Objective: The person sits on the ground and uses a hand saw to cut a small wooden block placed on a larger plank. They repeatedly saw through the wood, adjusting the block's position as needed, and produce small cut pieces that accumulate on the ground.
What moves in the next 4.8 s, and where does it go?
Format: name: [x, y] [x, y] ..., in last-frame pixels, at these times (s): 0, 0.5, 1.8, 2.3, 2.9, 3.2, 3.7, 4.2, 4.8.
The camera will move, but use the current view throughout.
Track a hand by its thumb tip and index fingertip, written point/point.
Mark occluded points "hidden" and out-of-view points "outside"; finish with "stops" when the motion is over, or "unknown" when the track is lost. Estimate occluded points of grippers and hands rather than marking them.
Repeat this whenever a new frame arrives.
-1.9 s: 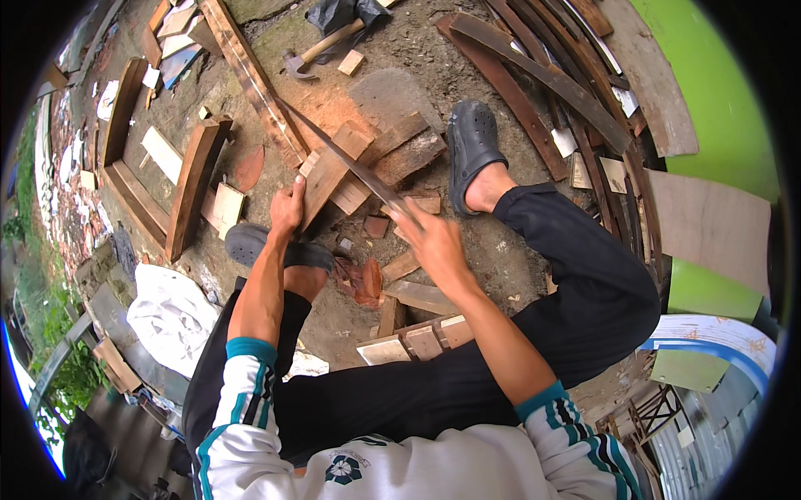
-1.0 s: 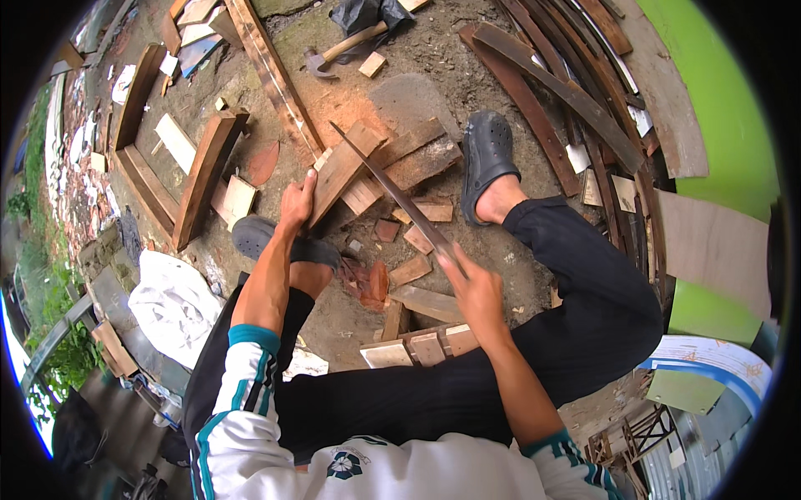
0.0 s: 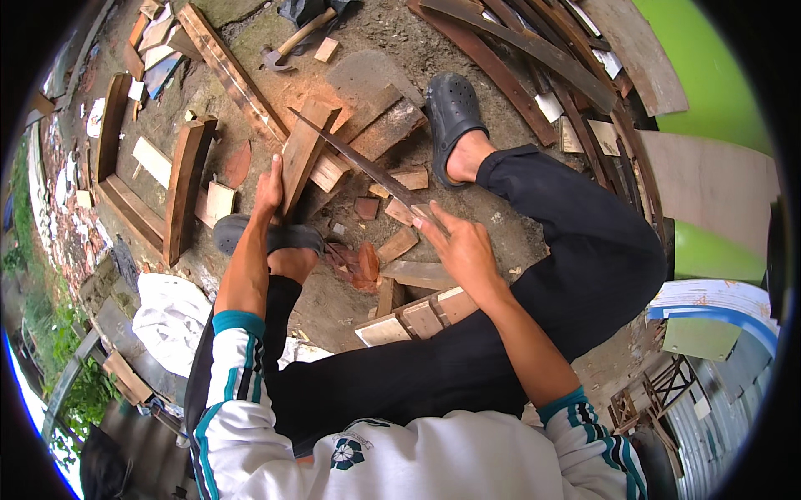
hand saw with wooden handle: [376, 172] [380, 210] [430, 187] [453, 218] [435, 214] [445, 217] [445, 165] [502, 161] [488, 160]
long wooden beam: [293, 179] [299, 178] [258, 238] [298, 286] [323, 262] [296, 268] [286, 264] [298, 233] [319, 209]
left hand: [277, 156]/[282, 178] [287, 165]/[280, 177] [281, 186]/[243, 123] [367, 262]/[355, 176] [358, 267]/[340, 213] [331, 275]/[315, 215] [314, 272]/[299, 208] [337, 231]/[335, 188] [354, 204]/[331, 163]
right hand: [413, 221]/[430, 203] [419, 281]/[428, 242] [465, 235]/[450, 191] [391, 211]/[426, 153] [417, 189]/[428, 181] [426, 178]/[425, 184] [418, 178]/[442, 156] [492, 173]/[494, 161] [481, 181]/[483, 170]

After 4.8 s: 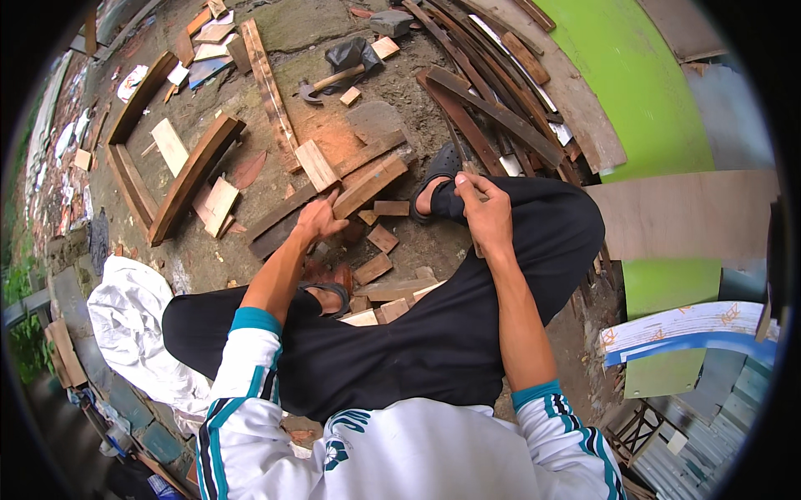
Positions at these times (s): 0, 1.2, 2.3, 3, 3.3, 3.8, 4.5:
hand saw with wooden handle: [466, 169] [445, 171] [393, 179] [374, 200] [363, 173] [362, 169] [367, 166]
long wooden beam: [313, 222] [295, 214] [296, 206] [297, 207] [293, 210] [292, 212] [301, 205]
left hand: [345, 223]/[333, 187] [325, 205]/[323, 183] [317, 192]/[317, 184] [321, 191]/[319, 185] [319, 194]/[318, 187] stops
right hand: [461, 179]/[461, 180] [455, 191]/[461, 176] [415, 222]/[419, 193] [386, 239]/[395, 205] [377, 194]/[384, 176] [370, 193]/[376, 174] [368, 192]/[377, 175]

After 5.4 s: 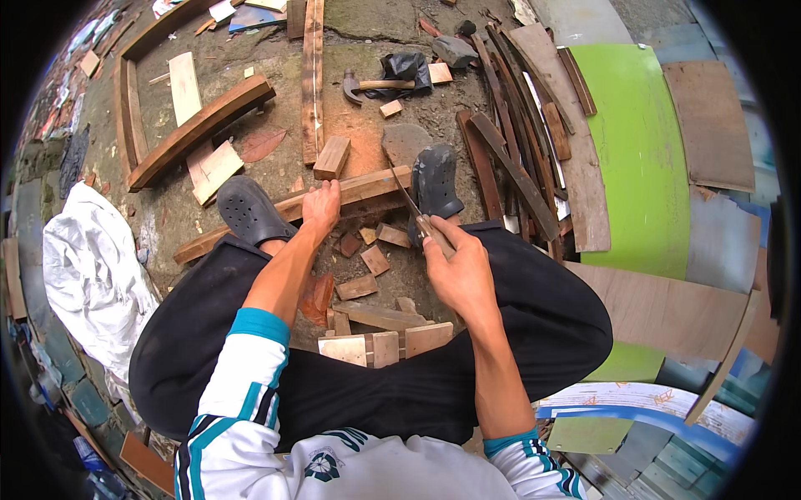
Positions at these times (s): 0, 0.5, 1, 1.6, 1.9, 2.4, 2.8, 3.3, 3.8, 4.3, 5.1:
hand saw with wooden handle: [412, 206] [411, 200] [417, 196] [420, 224] [417, 222] [468, 279] [526, 304] [494, 292] [480, 284] [469, 266] [445, 253]
long wooden beam: [295, 207] [300, 207] [301, 205] [299, 207] [295, 208] [302, 204] [323, 197] [333, 194] [333, 194] [305, 201] [293, 204]
left hand: [330, 204]/[333, 188] [331, 201]/[333, 190] [335, 203]/[336, 192] [330, 200]/[330, 190] [330, 199]/[331, 190] [331, 195]/[330, 186] [369, 198]/[353, 162] [400, 247]/[418, 223] [385, 245]/[399, 218] [321, 200]/[320, 183] [313, 195]/[317, 183]
right hand: [430, 233]/[434, 217] [426, 228]/[429, 211] [430, 218]/[433, 205] [426, 246]/[429, 223] [422, 240]/[426, 223] [479, 316]/[482, 288] [529, 348]/[538, 324] [499, 335]/[506, 314] [473, 323]/[485, 296] [473, 319]/[485, 289] [457, 309]/[471, 275]

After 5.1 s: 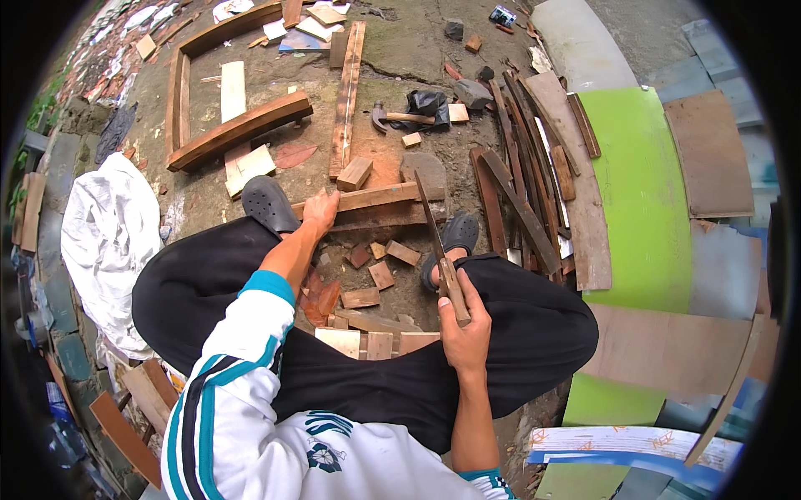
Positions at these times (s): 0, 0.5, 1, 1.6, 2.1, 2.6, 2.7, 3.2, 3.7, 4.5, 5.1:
hand saw with wooden handle: [438, 247] [422, 239] [422, 231] [411, 195] [407, 186] [406, 184] [402, 188] [402, 193] [407, 202] [418, 181] [400, 210]
left hand: [329, 206]/[334, 196] [330, 206]/[334, 199] [330, 211]/[333, 197] [367, 214]/[353, 191] [365, 218]/[354, 197] [363, 222]/[356, 193] [360, 219]/[352, 191] [358, 222]/[350, 195] [354, 221]/[347, 195] [361, 217]/[353, 194] [354, 219]/[344, 202]
right hand: [446, 299]/[461, 271] [428, 281]/[442, 258] [428, 268]/[441, 245] [415, 208]/[424, 199] [412, 196]/[419, 191] [412, 197]/[419, 191] [411, 201]/[418, 193] [411, 209]/[418, 200] [413, 223]/[419, 212] [418, 197]/[422, 195] [411, 231]/[416, 222]

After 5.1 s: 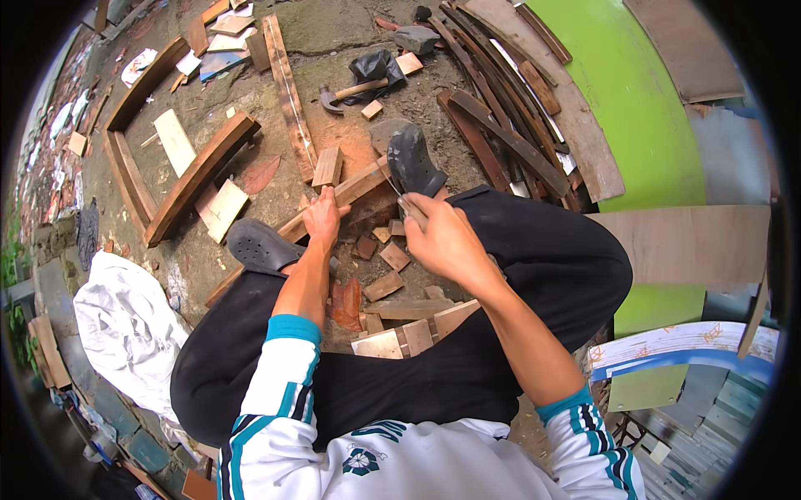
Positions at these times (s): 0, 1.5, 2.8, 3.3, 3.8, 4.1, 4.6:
hand saw with wooden handle: [399, 196] [402, 183] [530, 223] [530, 205] [528, 203] [511, 199] [527, 218]
long wooden beam: [297, 226] [297, 220] [350, 220] [379, 207] [381, 210] [348, 208] [371, 129]
left hand: [356, 207]/[340, 194] [356, 202]/[340, 190] [397, 184]/[359, 155] [404, 187]/[398, 155] [355, 188]/[360, 155] [314, 144]/[311, 88] outside
right hand: [419, 217]/[421, 202] [416, 198]/[419, 185] [549, 261]/[547, 239] [536, 244]/[538, 222] [532, 242]/[534, 217] [519, 234]/[519, 209] [540, 250]/[538, 221]

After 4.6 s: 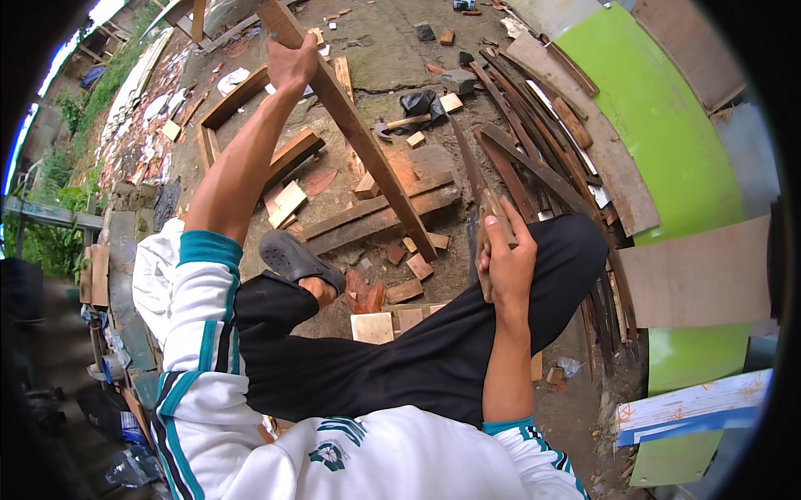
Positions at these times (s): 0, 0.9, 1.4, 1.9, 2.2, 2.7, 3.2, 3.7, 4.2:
hand saw with wooden handle: [481, 194] [506, 218] [481, 219] [452, 214] [464, 212] [454, 210] [448, 203] [396, 189] [370, 184]
long wooden beam: [354, 130] [419, 166] [419, 215] [418, 228] [422, 230] [410, 223] [412, 214] [398, 191] [398, 191]
left hand: [313, 38]/[284, 41] [401, 91]/[369, 85] [434, 199]/[406, 190] [447, 217]/[422, 208] [447, 223]/[423, 214] [439, 206]/[415, 199] [437, 210]/[418, 206] [401, 184]/[399, 180] [392, 188]/[386, 187]
right hand: [490, 217]/[499, 202] [510, 241]/[522, 229] [488, 243]/[500, 231] [469, 243]/[479, 231] [474, 243]/[483, 229] [468, 242]/[480, 223] [460, 236]/[473, 220] [398, 216]/[417, 204] [369, 213]/[390, 190]

